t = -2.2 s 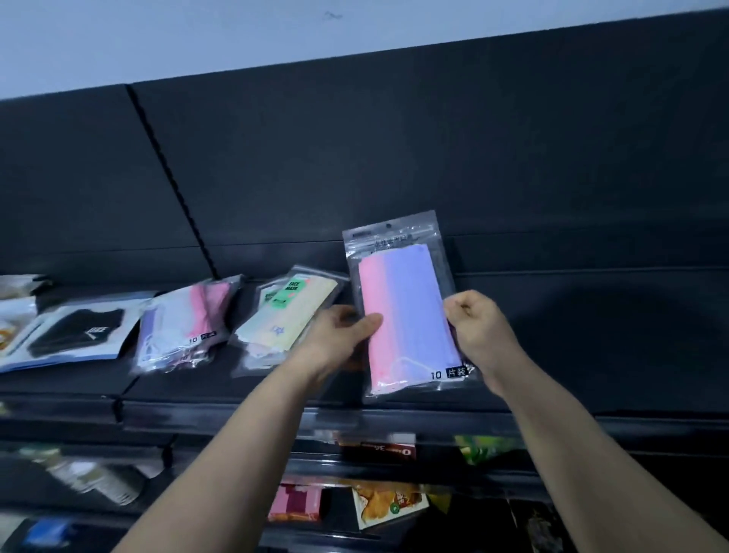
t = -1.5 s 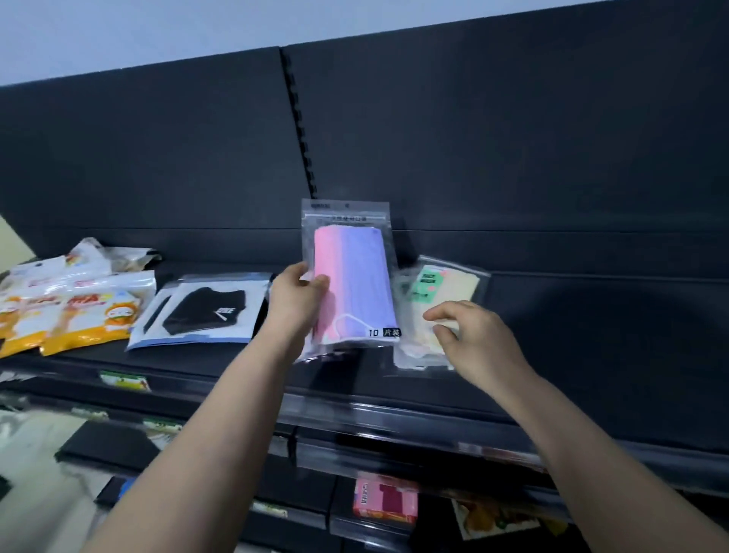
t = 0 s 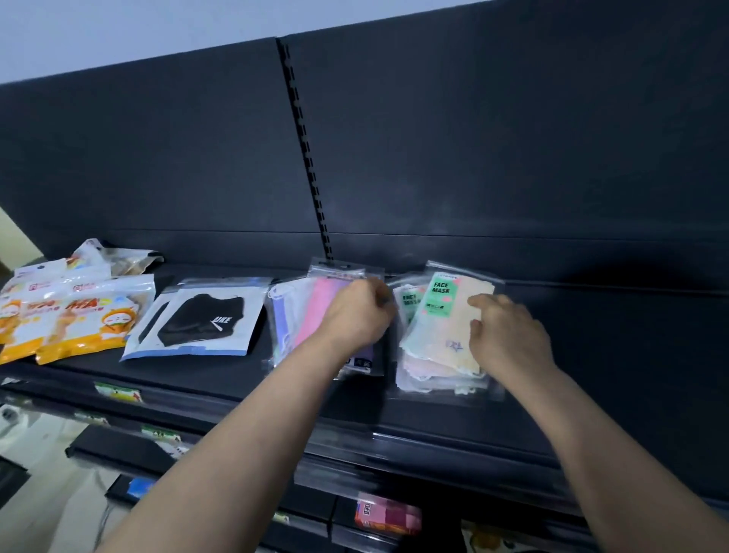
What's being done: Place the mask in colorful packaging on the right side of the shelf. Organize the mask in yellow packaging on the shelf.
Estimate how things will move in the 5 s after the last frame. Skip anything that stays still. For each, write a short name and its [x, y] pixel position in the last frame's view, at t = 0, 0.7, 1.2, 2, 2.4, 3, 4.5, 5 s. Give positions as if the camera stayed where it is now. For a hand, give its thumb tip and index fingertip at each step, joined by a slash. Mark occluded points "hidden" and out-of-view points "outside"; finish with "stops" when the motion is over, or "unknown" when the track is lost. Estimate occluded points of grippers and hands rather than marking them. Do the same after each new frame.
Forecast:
pink and purple mask pack: [333, 310] [358, 304] stops
yellow and white mask pack: [20, 294] [20, 294] [20, 294] [20, 294] [30, 311] outside outside outside
pair of yellow and white mask packs: [91, 257] [91, 257] [91, 257] [91, 257] [91, 257] [91, 257] [75, 289] [42, 290]
left hand: [390, 304]/[390, 299] [312, 307]/[324, 300] [48, 369]/[58, 365] outside [4, 267]/[16, 257] outside [52, 257]/[61, 256] outside
right hand: [476, 319]/[470, 296] [396, 314]/[379, 303] [130, 347]/[125, 345] [18, 300]/[19, 296] [33, 280]/[33, 272] [25, 284]/[37, 263] [45, 285]/[64, 265] [39, 277]/[62, 275]

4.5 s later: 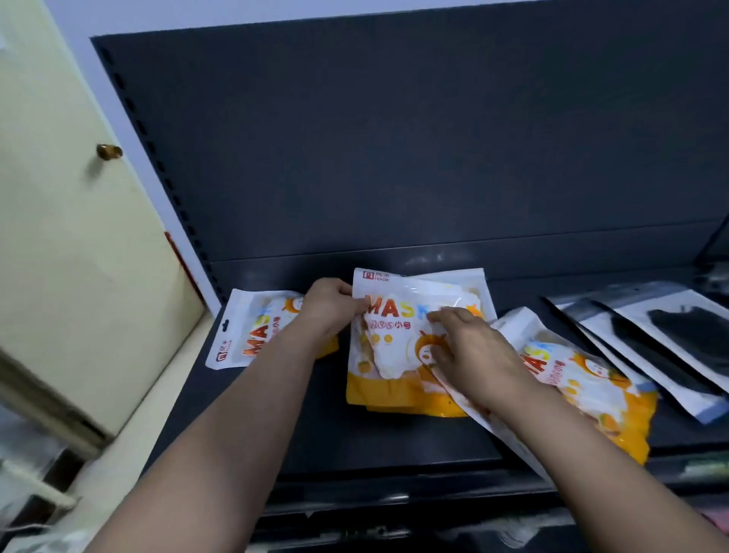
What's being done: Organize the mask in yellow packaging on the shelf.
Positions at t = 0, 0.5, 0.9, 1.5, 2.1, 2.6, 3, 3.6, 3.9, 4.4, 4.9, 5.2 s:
yellow and white mask pack: [262, 327] [262, 327] [262, 327] [276, 344] [263, 302] stops
pair of yellow and white mask packs: [404, 342] [337, 354] [341, 329] [383, 330] [269, 389] [264, 375] [266, 352] [264, 342] stops
yellow and white mask pack: [575, 382] [575, 382] [575, 382] [575, 382] [575, 382] [575, 382] [575, 382] [575, 382] [563, 367] [479, 335] [266, 416] [244, 417]
left hand: [372, 300]/[363, 297] [273, 328]/[276, 323] [265, 302]/[275, 303] [258, 383]/[268, 334] [239, 391]/[236, 340] [239, 416]/[251, 347] [239, 379]/[255, 324] [412, 350]/[401, 319] [510, 338]/[478, 322] [428, 333]/[425, 319] [232, 432]/[177, 365] [218, 365]/[176, 344]
right hand: [436, 341]/[429, 307] [377, 334]/[379, 325] [399, 310]/[396, 320] [398, 271]/[377, 269] [256, 350]/[240, 312] [281, 414]/[265, 365] [300, 372]/[270, 335] [470, 389]/[450, 352] [554, 405]/[542, 367] [501, 404]/[489, 360] [295, 434]/[326, 346] [270, 421]/[301, 334]

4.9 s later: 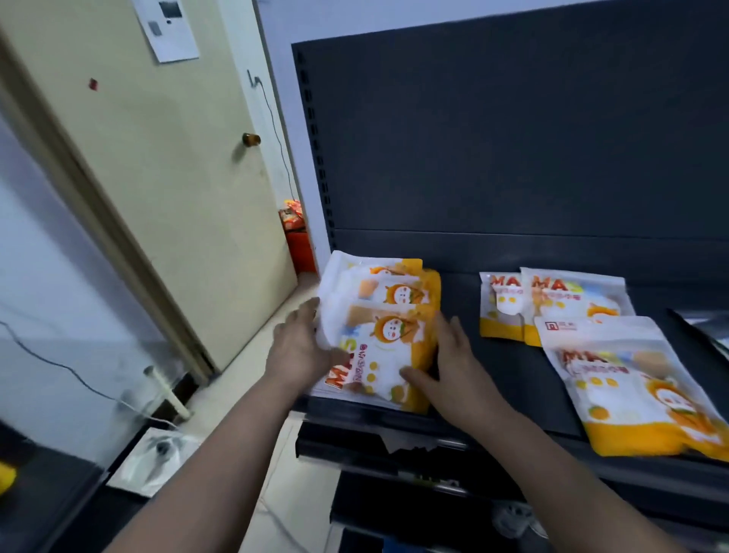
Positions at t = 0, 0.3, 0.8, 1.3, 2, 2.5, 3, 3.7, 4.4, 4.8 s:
yellow and white mask pack: [374, 356] [353, 354] [360, 354] [336, 348] stops
yellow and white mask pack: [627, 385] [627, 385] [627, 385] [628, 381] outside stops
yellow and white mask pack: [575, 299] [575, 299] [575, 299] [575, 299] [569, 334] [579, 338] [602, 298] [537, 296] [509, 313] [532, 323]
yellow and white mask pack: [501, 304] [501, 304] [501, 304] [501, 304] [501, 304] [529, 318] [529, 324] [523, 300] [517, 278] [517, 278]
left hand: [350, 358]/[314, 300] [344, 306]/[312, 286] [352, 307]/[336, 272] [487, 317]/[490, 307] [555, 344]/[542, 328] [532, 324]/[531, 296] [533, 351]/[526, 311] [495, 293]/[495, 270] [478, 357]/[478, 332] [514, 369]/[531, 309]
right hand: [402, 368]/[436, 305] [381, 355]/[413, 293] [393, 336]/[407, 295] [575, 378]/[586, 348] [679, 352]/[675, 324] [586, 373]/[595, 312] [646, 322]/[626, 276] [513, 358]/[506, 300] [564, 343]/[547, 309] [554, 364]/[574, 302]

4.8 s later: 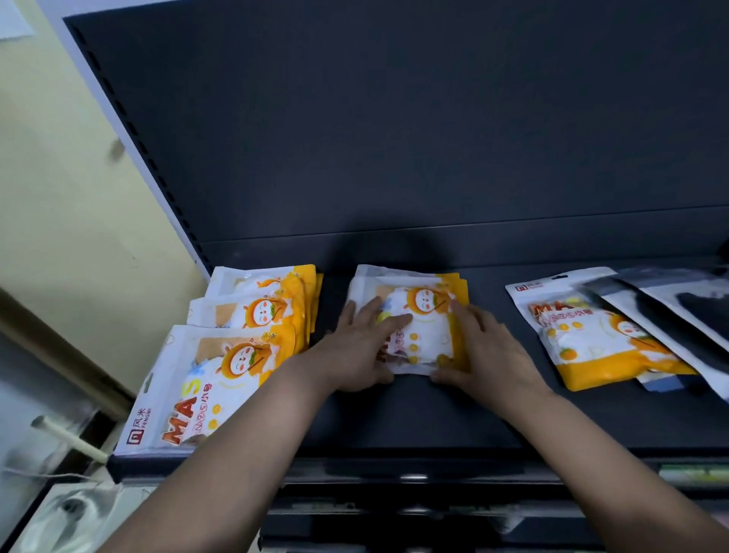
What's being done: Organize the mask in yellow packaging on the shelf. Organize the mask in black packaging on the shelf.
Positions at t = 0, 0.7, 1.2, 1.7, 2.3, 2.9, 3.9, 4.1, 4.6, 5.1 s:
yellow and white mask pack: [587, 331] [587, 331] [585, 345] [562, 340] [409, 365] [413, 388] [380, 379] stops
yellow and white mask pack: [412, 324] [406, 318] [399, 298] stops
black mask pack: [695, 302] [695, 302] [695, 302] [695, 302] [695, 302] [695, 302] [718, 327] [721, 332] [663, 334] [590, 281]
black mask pack: [666, 325] [666, 325] [666, 325] [666, 325] [666, 325] [666, 325] [657, 360] [648, 367] hidden hidden
black mask pack: [617, 340] [617, 340] [617, 340] [617, 340] [617, 340] [617, 340] [602, 372] [593, 374] [571, 374] [627, 356]
left hand: [392, 379]/[408, 310] [379, 348]/[403, 306] [502, 332]/[490, 307] [530, 335]/[513, 322] [392, 353]/[353, 307] [382, 340]/[370, 297] [684, 310]/[649, 289] [698, 311]/[648, 297] [654, 307]/[597, 293] [579, 275]/[575, 278]
right hand: [428, 369]/[446, 299] [434, 343]/[448, 295] [551, 404]/[569, 392] [578, 397]/[584, 344] [438, 410]/[437, 323] [444, 345]/[443, 314] outside outside outside outside

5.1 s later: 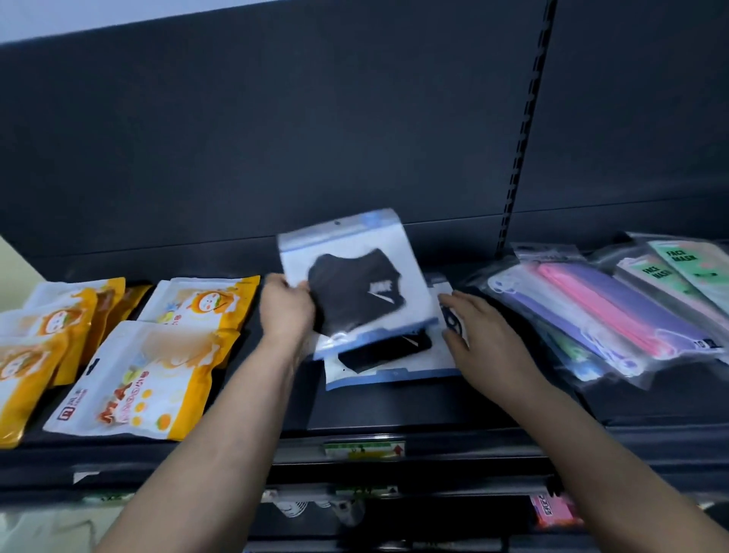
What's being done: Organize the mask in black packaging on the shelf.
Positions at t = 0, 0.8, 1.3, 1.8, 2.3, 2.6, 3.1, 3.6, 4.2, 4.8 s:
black mask pack: [353, 285] [381, 330] [404, 328] [430, 280] [387, 329] [380, 337] [380, 316] [484, 271] [453, 309] [408, 337]
black mask pack: hidden hidden [382, 395] [376, 327] [372, 399] [373, 403] [370, 385] [449, 325] [443, 387] [348, 388]
black mask pack: [387, 351] [376, 384] [327, 337] [361, 345] [432, 391] [432, 391] [432, 391] [357, 335] [347, 304] [365, 308]
left hand: [305, 281]/[303, 283] [327, 313]/[318, 326] [323, 316]/[315, 307] [332, 331]/[339, 309] [336, 304]/[325, 321] [333, 322]/[321, 323] [317, 292]/[323, 288] [347, 346]/[364, 319] [365, 318]/[355, 295] [331, 311]/[324, 316]
right hand: [446, 328]/[441, 291] [411, 318]/[460, 295] [426, 325]/[439, 302] [459, 285]/[475, 255] [414, 316]/[426, 288] [395, 334]/[426, 298] [396, 319]/[411, 293] [502, 286]/[521, 265] [495, 313]/[495, 278] [437, 330]/[435, 294]

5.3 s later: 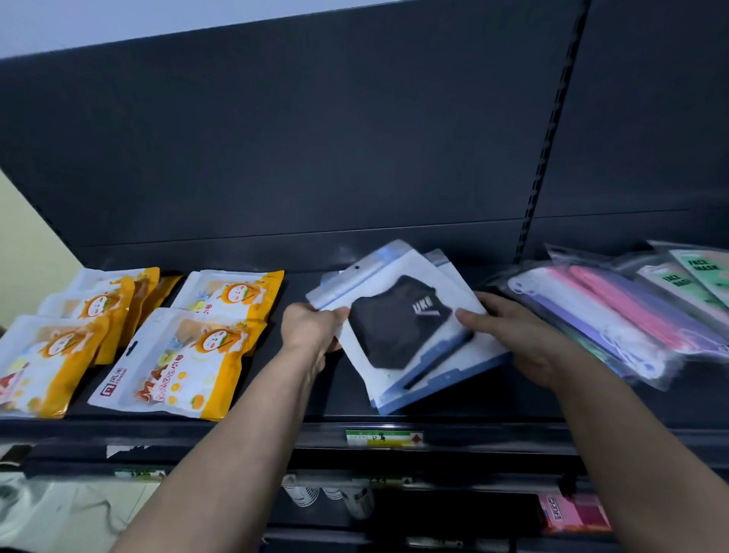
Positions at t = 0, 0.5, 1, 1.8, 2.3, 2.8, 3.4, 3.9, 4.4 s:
black mask pack: [393, 322] [410, 342] [484, 320] [457, 347] [362, 329] [307, 279] [314, 307] [370, 357] [371, 371]
black mask pack: [450, 359] [477, 360] [513, 250] [495, 265] [452, 328] [387, 357] [381, 341] [371, 296] [371, 296]
left hand: [348, 312]/[339, 309] [357, 333]/[352, 316] [335, 341]/[300, 277] [404, 325]/[389, 325] [309, 345]/[291, 336] [245, 297]/[230, 295] [255, 317]/[243, 317] [317, 369]/[292, 328] [358, 307]/[350, 279]
right hand: [451, 315]/[450, 300] [458, 315]/[466, 297] [558, 284]/[540, 257] [525, 296]/[512, 271] [498, 303]/[494, 285] [435, 301]/[440, 280] [370, 357]/[363, 319] [380, 366]/[401, 312] [367, 346]/[401, 291]

